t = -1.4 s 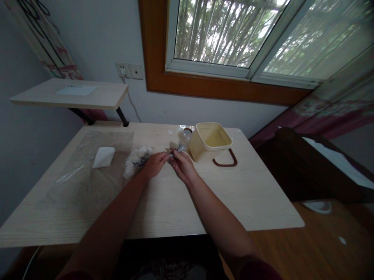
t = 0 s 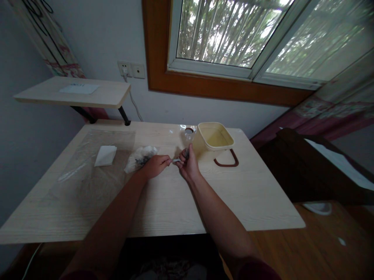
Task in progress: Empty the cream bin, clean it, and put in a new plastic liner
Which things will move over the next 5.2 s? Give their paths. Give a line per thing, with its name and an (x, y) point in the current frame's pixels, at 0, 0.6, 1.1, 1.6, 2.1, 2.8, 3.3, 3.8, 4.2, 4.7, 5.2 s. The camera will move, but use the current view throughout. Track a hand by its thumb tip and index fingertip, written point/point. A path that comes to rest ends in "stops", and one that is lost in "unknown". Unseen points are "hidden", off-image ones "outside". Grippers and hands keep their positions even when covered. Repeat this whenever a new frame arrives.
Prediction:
thin plastic trash bag filled with white tissues: (142, 159) (140, 159) (139, 158) (138, 158) (134, 159) (130, 158) (128, 157) (130, 157) (136, 160) (137, 160) (140, 161)
left hand: (172, 161)/(168, 167) (169, 160)/(166, 166) (168, 160)/(166, 165) (168, 160)/(166, 165) (167, 157)/(167, 161) (175, 161)/(174, 163) (168, 153)/(170, 156) (171, 156)/(172, 160) (174, 160)/(174, 162) (170, 157)/(169, 163) (172, 161)/(171, 165)
right hand: (191, 143)/(186, 156) (189, 146)/(190, 159) (190, 149)/(191, 163) (191, 150)/(190, 162) (189, 150)/(188, 163) (186, 152)/(186, 163) (182, 151)/(179, 151) (172, 155)/(170, 151) (179, 151)/(178, 152) (172, 157)/(170, 153) (180, 149)/(177, 153)

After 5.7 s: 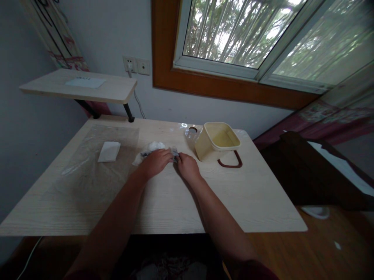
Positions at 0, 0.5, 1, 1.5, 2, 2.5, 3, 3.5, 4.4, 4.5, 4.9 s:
thin plastic trash bag filled with white tissues: (153, 149) (166, 153) (171, 146) (175, 143) stops
left hand: (173, 161)/(173, 161) (169, 157)/(172, 156) (168, 154)/(175, 151) (173, 158)/(176, 158) (167, 152)/(168, 151) (177, 156)/(176, 154) (171, 152)/(168, 153) (167, 146)/(164, 150) (173, 152)/(169, 154) (172, 151)/(167, 153) (170, 150)/(164, 150)
right hand: (178, 157)/(176, 160) (168, 167)/(170, 173) (173, 155)/(177, 166) (176, 154)/(177, 161) (176, 154)/(177, 159) (176, 156)/(176, 158) (175, 156)/(174, 156) (175, 156)/(175, 157) (176, 156)/(176, 159) (175, 157)/(175, 159) (172, 159)/(173, 161)

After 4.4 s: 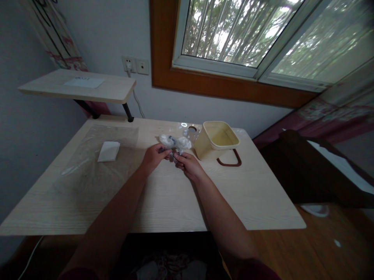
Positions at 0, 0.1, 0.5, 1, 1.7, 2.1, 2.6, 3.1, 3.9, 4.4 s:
left hand: (172, 151)/(168, 153) (171, 150)/(166, 152) (169, 149)/(163, 149) (172, 155)/(176, 152) (169, 149)/(168, 156) (168, 151)/(167, 156) (171, 157)/(172, 154) (173, 160)/(173, 156) (175, 160)/(173, 159) (174, 162)/(174, 159)

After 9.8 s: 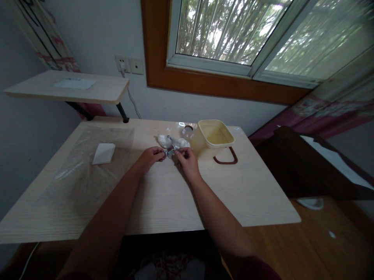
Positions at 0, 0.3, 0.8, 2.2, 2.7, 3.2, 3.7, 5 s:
left hand: (167, 155)/(165, 155) (167, 158)/(165, 158) (165, 158)/(164, 161) (166, 159)/(165, 158) (163, 161)/(163, 157) (166, 155)/(166, 154) (164, 150)/(166, 151) (163, 147)/(162, 148)
right hand: (176, 152)/(177, 153) (173, 157)/(170, 152) (169, 161)/(166, 158) (171, 159)/(167, 159) (170, 161)/(166, 160) (170, 159)/(168, 157) (167, 161)/(168, 158) (172, 155)/(171, 157)

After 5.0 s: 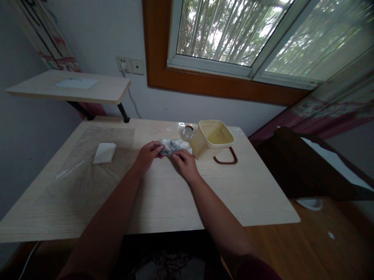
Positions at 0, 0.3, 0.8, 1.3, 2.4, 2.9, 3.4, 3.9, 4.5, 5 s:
left hand: (164, 147)/(163, 147) (163, 145)/(160, 146) (169, 156)/(168, 151) (164, 151)/(163, 152) (165, 153)/(170, 151) (160, 147)/(163, 150) (149, 140)/(152, 144) (167, 154)/(169, 153) (166, 156)/(166, 158) (165, 156)/(166, 157)

